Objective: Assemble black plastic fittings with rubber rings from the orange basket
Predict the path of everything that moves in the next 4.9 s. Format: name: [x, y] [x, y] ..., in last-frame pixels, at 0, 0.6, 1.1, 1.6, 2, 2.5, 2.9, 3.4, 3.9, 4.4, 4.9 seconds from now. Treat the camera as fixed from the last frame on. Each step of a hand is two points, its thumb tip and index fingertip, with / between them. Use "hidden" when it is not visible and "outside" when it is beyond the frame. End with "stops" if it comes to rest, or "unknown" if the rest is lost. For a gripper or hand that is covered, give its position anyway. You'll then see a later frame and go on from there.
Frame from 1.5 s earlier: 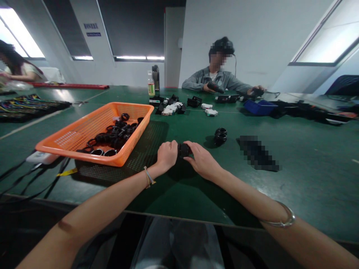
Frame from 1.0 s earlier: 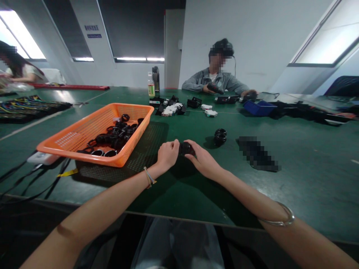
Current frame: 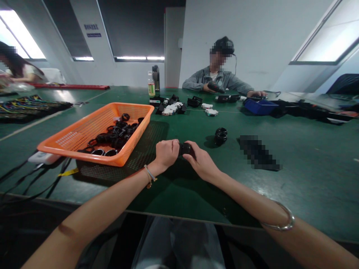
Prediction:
right hand: [185, 154]/[182, 145] [186, 154]/[180, 144] [183, 155]/[181, 145] [186, 154]/[183, 144] [184, 154]/[180, 144] [186, 150]/[182, 146] [186, 154]/[181, 142] [184, 152]/[181, 142] [185, 149]/[180, 148] [185, 148]/[185, 157] [187, 148]/[186, 144]

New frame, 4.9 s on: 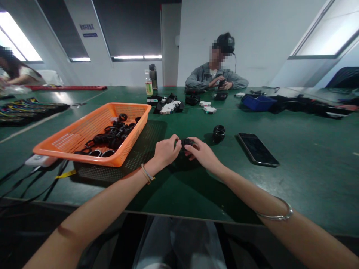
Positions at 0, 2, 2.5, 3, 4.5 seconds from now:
black plastic fitting: [186, 146] [220, 130] [218, 130] [219, 130] [229, 135]
left hand: [178, 141]/[177, 143] [107, 130]/[107, 125] [102, 147]/[99, 139] [120, 138]/[117, 139] [179, 156]/[182, 148]
right hand: [185, 146]/[184, 143] [209, 136]/[211, 131] [207, 137]/[209, 132] [207, 137]/[208, 133] [191, 155]/[193, 141]

